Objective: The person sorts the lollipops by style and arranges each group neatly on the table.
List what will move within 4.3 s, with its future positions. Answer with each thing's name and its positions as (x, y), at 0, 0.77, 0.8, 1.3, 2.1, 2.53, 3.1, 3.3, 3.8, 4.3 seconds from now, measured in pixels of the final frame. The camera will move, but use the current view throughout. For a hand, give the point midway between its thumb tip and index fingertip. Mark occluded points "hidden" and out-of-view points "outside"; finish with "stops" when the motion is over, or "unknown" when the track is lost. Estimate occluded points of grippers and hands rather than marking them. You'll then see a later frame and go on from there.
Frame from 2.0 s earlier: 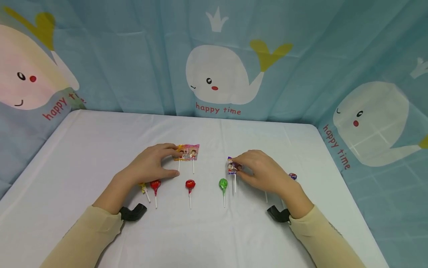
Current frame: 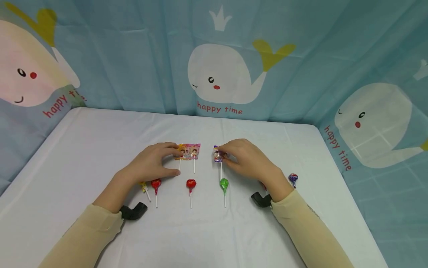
lollipop in flat purple wrapper: (219, 156) (214, 153) (213, 153) (210, 153) (208, 160) (209, 160) (210, 159) (210, 159) (210, 158) (208, 154)
right hand: (215, 156) (209, 152) (209, 152) (206, 152) (204, 154) (204, 161) (205, 159) (204, 159) (204, 159) (202, 155)

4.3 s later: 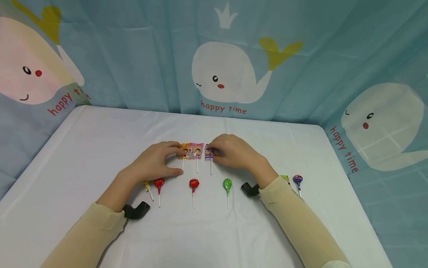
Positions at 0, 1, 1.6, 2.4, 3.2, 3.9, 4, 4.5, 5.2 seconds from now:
right hand: (206, 154) (202, 153) (203, 155) (203, 155) (210, 157) (217, 161) (218, 161) (225, 163) (232, 166)

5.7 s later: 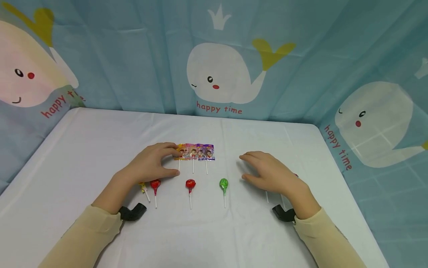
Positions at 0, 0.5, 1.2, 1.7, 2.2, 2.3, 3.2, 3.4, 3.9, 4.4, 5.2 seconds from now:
right hand: (238, 169) (247, 170) (257, 175) (263, 178) (269, 180) (269, 181) (273, 186) stops

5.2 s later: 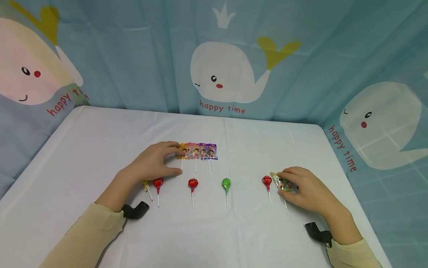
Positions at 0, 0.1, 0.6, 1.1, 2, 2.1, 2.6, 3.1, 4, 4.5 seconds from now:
lollipop in flat green wrapper: (282, 182) (282, 182) (282, 183) (282, 179) (277, 171) (276, 169) (272, 165) (265, 161) (253, 158) (246, 157)
right hand: (275, 186) (275, 186) (275, 185) (275, 182) (271, 172) (270, 171) (266, 167) (258, 163) (245, 160) (239, 159)

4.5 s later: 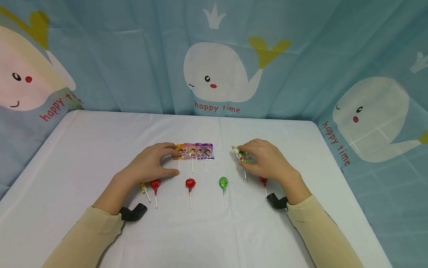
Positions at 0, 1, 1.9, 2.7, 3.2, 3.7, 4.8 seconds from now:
lollipop in flat green wrapper: (242, 155) (232, 152) (221, 151) (219, 152) stops
right hand: (235, 158) (223, 153) (213, 151) (210, 153) stops

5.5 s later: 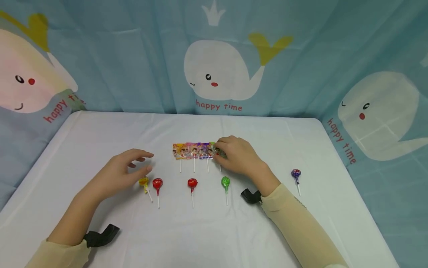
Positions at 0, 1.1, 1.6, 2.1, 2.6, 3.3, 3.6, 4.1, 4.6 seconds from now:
round yellow lollipop: (146, 188) (146, 188) (146, 188) (145, 189) (145, 188) (149, 192) (164, 208) (178, 217) (179, 217)
left hand: (147, 164) (142, 192) (143, 192) (142, 194) (142, 194) (147, 199) (161, 217) (175, 225) (176, 225)
right hand: (209, 153) (184, 165) (172, 174) (170, 175) (173, 173) (174, 173) (175, 173) stops

